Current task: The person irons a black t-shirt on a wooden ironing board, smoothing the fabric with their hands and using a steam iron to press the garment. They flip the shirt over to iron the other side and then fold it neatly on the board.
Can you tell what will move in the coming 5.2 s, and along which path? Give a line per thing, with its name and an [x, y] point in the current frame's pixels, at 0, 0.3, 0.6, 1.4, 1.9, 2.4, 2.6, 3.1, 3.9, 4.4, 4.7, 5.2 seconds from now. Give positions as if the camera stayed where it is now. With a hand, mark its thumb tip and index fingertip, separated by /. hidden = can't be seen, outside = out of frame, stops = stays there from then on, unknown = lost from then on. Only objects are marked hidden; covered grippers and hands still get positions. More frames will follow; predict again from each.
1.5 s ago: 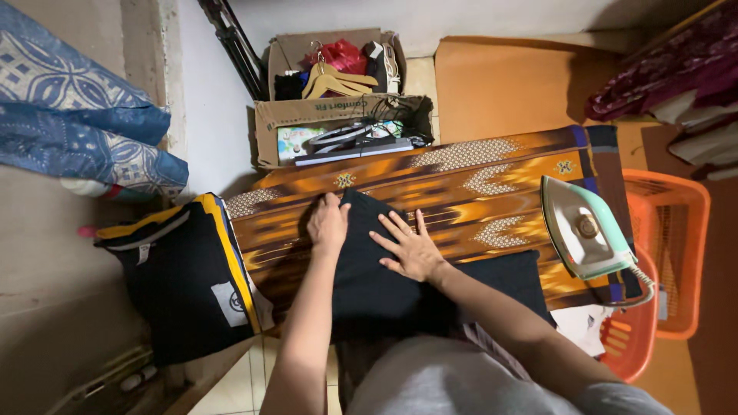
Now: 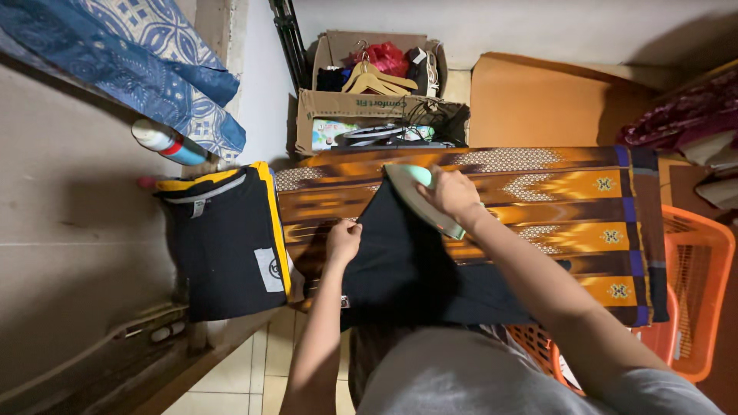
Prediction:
black t-shirt: [415, 274] [416, 277] [413, 274] [416, 275] [412, 274] [412, 273] [412, 271] [422, 275] [437, 305] [470, 293] [500, 143] [453, 190]
mint green and white iron: [421, 198] [424, 225] [411, 201] [412, 222] [406, 205] [418, 195] [419, 194] [544, 223] [611, 222] stops
left hand: [359, 224]/[356, 227] [360, 224]/[356, 228] [361, 233]/[353, 238] [355, 248]/[351, 248] [356, 249]/[350, 249] [356, 251]/[351, 250] [357, 251]/[351, 249] [362, 243]/[352, 245] [362, 269]/[362, 265] [276, 211]/[267, 203] outside [324, 261]/[301, 271]
right hand: [416, 187]/[431, 176] [420, 225]/[430, 209] [405, 201]/[417, 185] [409, 237]/[407, 216] [397, 201]/[410, 186] [410, 185]/[425, 174] [410, 183]/[425, 175] [544, 214]/[566, 208] [523, 318]/[525, 297] outside outside [617, 287]/[607, 266]

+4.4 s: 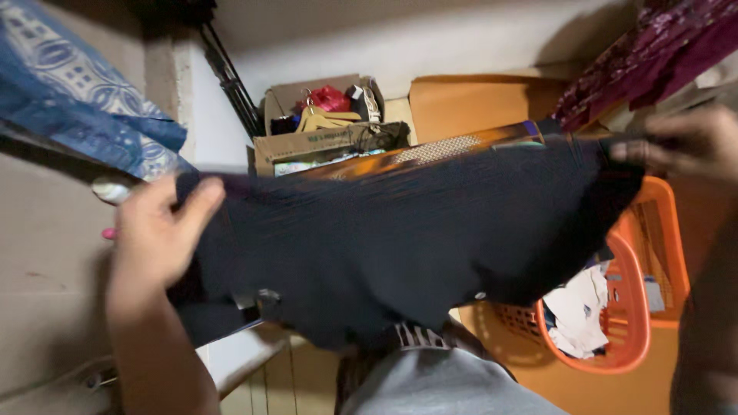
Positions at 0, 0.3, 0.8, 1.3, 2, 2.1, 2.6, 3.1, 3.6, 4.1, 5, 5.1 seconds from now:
black t-shirt: [398, 236] [380, 104] [383, 169] [384, 217] [384, 224] [385, 226] [377, 219] [373, 216] [375, 226] [385, 219] [376, 222] [376, 222]
mint green and white iron: [543, 181] [543, 181] [543, 181] [543, 181] [543, 181] [543, 181] [543, 181] [533, 175] [528, 189] [449, 254] [418, 267] [404, 273]
left hand: [215, 193]/[209, 190] outside [282, 251]/[262, 264] [306, 292]/[297, 284] [271, 195]/[256, 194] [271, 188]/[264, 189] [290, 190]/[270, 179] [374, 275]/[357, 262] [369, 284]/[356, 288] [354, 298]/[352, 297] [360, 304]/[353, 305] [335, 294]/[323, 297]
right hand: [621, 158]/[617, 144] outside [546, 225]/[532, 208] [495, 237]/[494, 229] [449, 144]/[459, 144] [450, 143]/[461, 141] [422, 179]/[428, 152] [513, 186]/[527, 158] [523, 179]/[530, 160] [446, 263]/[436, 244] [413, 280]/[403, 262] [399, 284]/[389, 266]

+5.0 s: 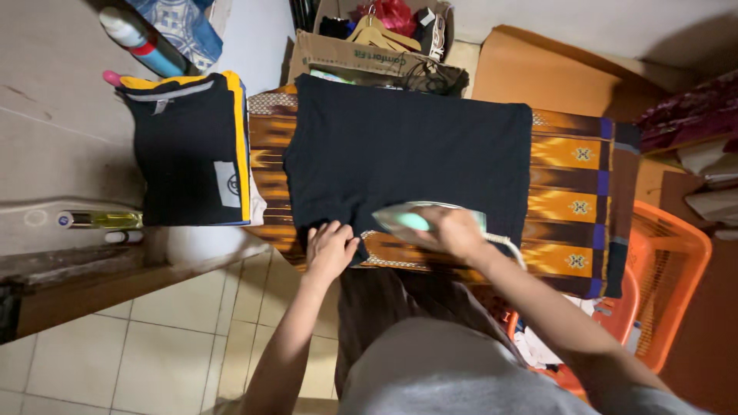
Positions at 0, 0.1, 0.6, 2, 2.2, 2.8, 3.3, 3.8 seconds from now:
black t-shirt: [404, 161] [403, 161] [395, 161] [396, 158] [397, 148] [405, 147] [389, 167] [398, 168]
mint green and white iron: [427, 225] [411, 226] [438, 205] [366, 191] [378, 178] [370, 175] [427, 125] [453, 164]
left hand: [357, 238]/[349, 236] [335, 218]/[322, 217] [293, 199]/[289, 203] [282, 179]/[280, 189] [283, 161]/[277, 165] stops
right hand: [420, 234]/[417, 212] [403, 232]/[401, 211] [420, 198]/[428, 179] [337, 194]/[342, 174] [348, 174]/[357, 156] [341, 159]/[355, 150] [413, 94]/[432, 96] [450, 135]/[472, 135]

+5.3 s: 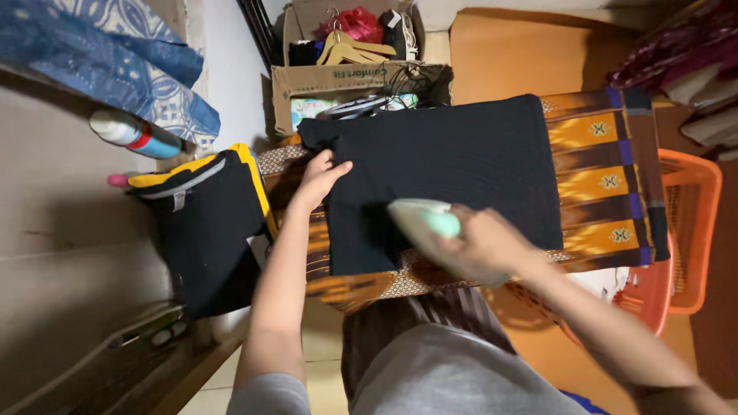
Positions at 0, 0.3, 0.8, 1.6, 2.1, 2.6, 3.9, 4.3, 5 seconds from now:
black t-shirt: [436, 179] [434, 183] [437, 186] [435, 183] [436, 182] [442, 182] [484, 177] [455, 241] [444, 217]
mint green and white iron: [444, 236] [368, 259] [365, 245] [362, 263] [383, 285] [601, 216] [630, 188] [630, 188] [611, 182]
left hand: [350, 165]/[347, 159] [349, 170]/[345, 168] [347, 174]/[338, 174] [345, 179]/[334, 181] [345, 183]/[336, 185] [351, 188]/[342, 190] [309, 213]/[296, 228] [343, 336]/[335, 348] [334, 250]/[323, 254]
right hand: [439, 238]/[451, 216] [354, 266]/[367, 246] [357, 236]/[374, 228] [348, 269]/[358, 251] [378, 297]/[381, 281] [592, 188]/[596, 197] [647, 172]/[633, 170] [576, 296]/[583, 311] [615, 168]/[646, 162]

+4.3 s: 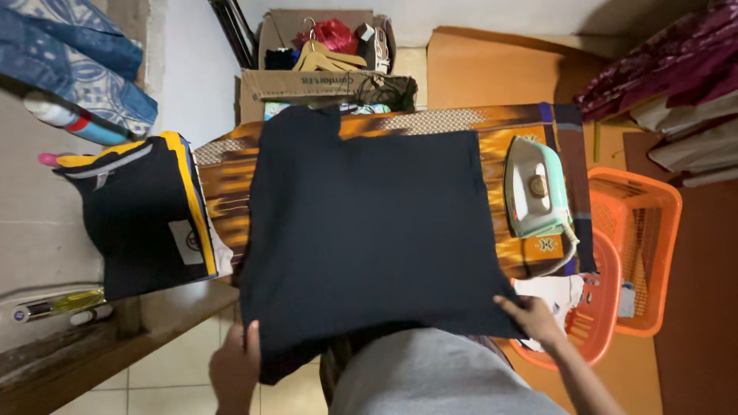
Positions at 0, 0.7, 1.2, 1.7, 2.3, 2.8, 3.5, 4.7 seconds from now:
black t-shirt: [369, 236] [359, 212] [343, 207] [343, 205] [344, 206] [352, 195] [349, 204] [366, 197]
mint green and white iron: [536, 188] [529, 189] [411, 244] [266, 194] [308, 173] [394, 217] [398, 195] [452, 156]
left hand: [254, 325]/[247, 337] [261, 242]/[252, 246] [259, 280]/[250, 278] [260, 269]/[252, 268] [260, 213]/[253, 213] [331, 154]/[342, 141] [328, 141]/[326, 133] [357, 142]/[352, 138]
right hand: [497, 301]/[506, 316] [535, 175]/[564, 171] [415, 241]/[422, 222] [262, 190]/[273, 176] [303, 174]/[313, 162] [389, 228]/[389, 210] [388, 200]/[393, 184] [457, 151]/[467, 146]

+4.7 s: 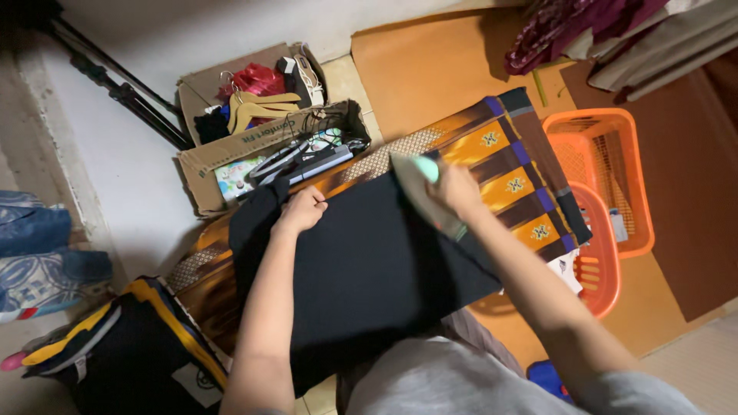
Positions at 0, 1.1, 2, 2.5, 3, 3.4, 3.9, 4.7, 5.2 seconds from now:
black t-shirt: [357, 265] [363, 257] [399, 278] [392, 295] [390, 285] [388, 283] [383, 287] [381, 295] [373, 296]
mint green and white iron: [427, 194] [462, 214] [526, 172] [526, 172] [526, 172] [526, 172] [507, 173] [375, 233] [360, 237]
left hand: [326, 205]/[319, 202] [325, 201]/[319, 200] [372, 248]/[374, 243] [365, 247]/[349, 241] [338, 212]/[328, 216] [325, 212]/[311, 217] [311, 234]/[306, 241] [305, 245]/[304, 249] [303, 263]/[304, 270]
right hand: [429, 186]/[437, 176] [469, 205]/[475, 191] [448, 214]/[434, 184] [466, 285]/[469, 281] [399, 220]/[407, 209] [435, 179]/[449, 162] [501, 160]/[519, 147] [364, 249]/[368, 226] [348, 255]/[349, 232]

